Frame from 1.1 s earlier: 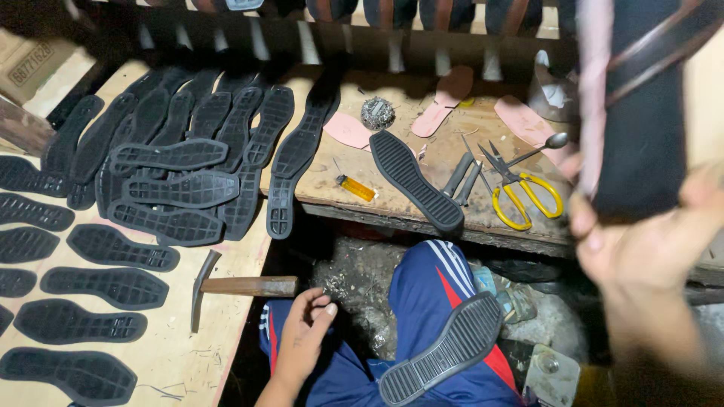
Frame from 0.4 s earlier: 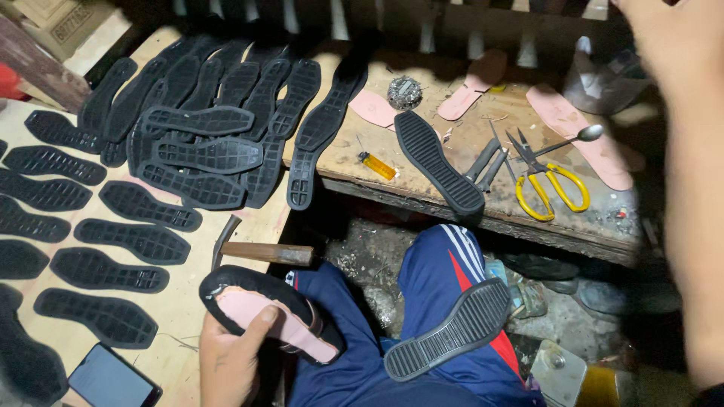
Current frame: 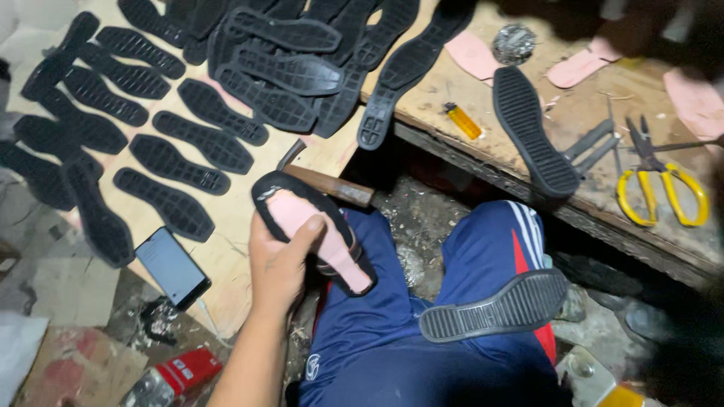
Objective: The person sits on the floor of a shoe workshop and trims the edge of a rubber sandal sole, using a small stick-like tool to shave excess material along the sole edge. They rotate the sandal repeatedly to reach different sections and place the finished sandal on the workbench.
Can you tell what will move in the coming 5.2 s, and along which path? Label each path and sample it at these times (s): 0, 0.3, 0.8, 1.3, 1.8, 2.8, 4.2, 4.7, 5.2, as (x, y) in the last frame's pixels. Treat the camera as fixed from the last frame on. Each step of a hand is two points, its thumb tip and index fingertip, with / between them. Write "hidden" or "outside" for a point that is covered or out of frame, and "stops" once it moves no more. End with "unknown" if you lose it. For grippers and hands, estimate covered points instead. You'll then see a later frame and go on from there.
black sandal with brown straps and pink underside: (311, 232) (318, 238) (333, 243) (321, 219) (322, 219) (294, 256) (313, 241) (326, 236) (313, 254)
black ribbed rubber sole: (496, 308) (495, 308) (447, 290) (333, 263) (332, 259) (290, 231) (302, 237) (294, 239) (315, 234)
left hand: (317, 223)/(295, 203) (258, 221)/(281, 192) (292, 221)/(310, 187) (299, 241)/(327, 205) (306, 243)/(332, 206) (244, 198)/(243, 193) (316, 239)/(310, 214) (319, 256)/(314, 218) (333, 269)/(314, 213)
right hand: (644, 133)/(678, 124) (561, 283)/(594, 303) (502, 278)/(495, 264) (382, 241)/(375, 225) (378, 241)/(377, 222) (355, 289)/(356, 243) (359, 320)/(370, 259) (365, 328)/(369, 272) (369, 294)/(368, 246)

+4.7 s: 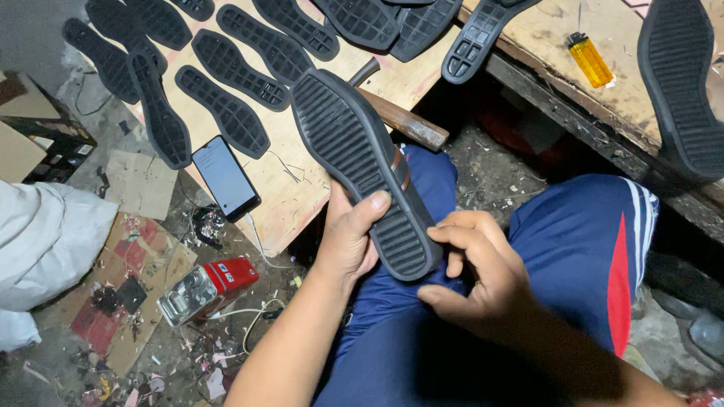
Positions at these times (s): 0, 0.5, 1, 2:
black sandal with brown straps and pink underside: (396, 175) (372, 193) (380, 184) (374, 190)
black ribbed rubber sole: (362, 172) (382, 171) (400, 163) (395, 167)
left hand: (387, 197)/(384, 152) (394, 214)/(380, 147) (406, 212)/(383, 145) (413, 214)/(378, 146)
right hand: (419, 285)/(437, 226) (425, 248)/(432, 195) (442, 241)/(442, 189) (432, 244)/(431, 192)

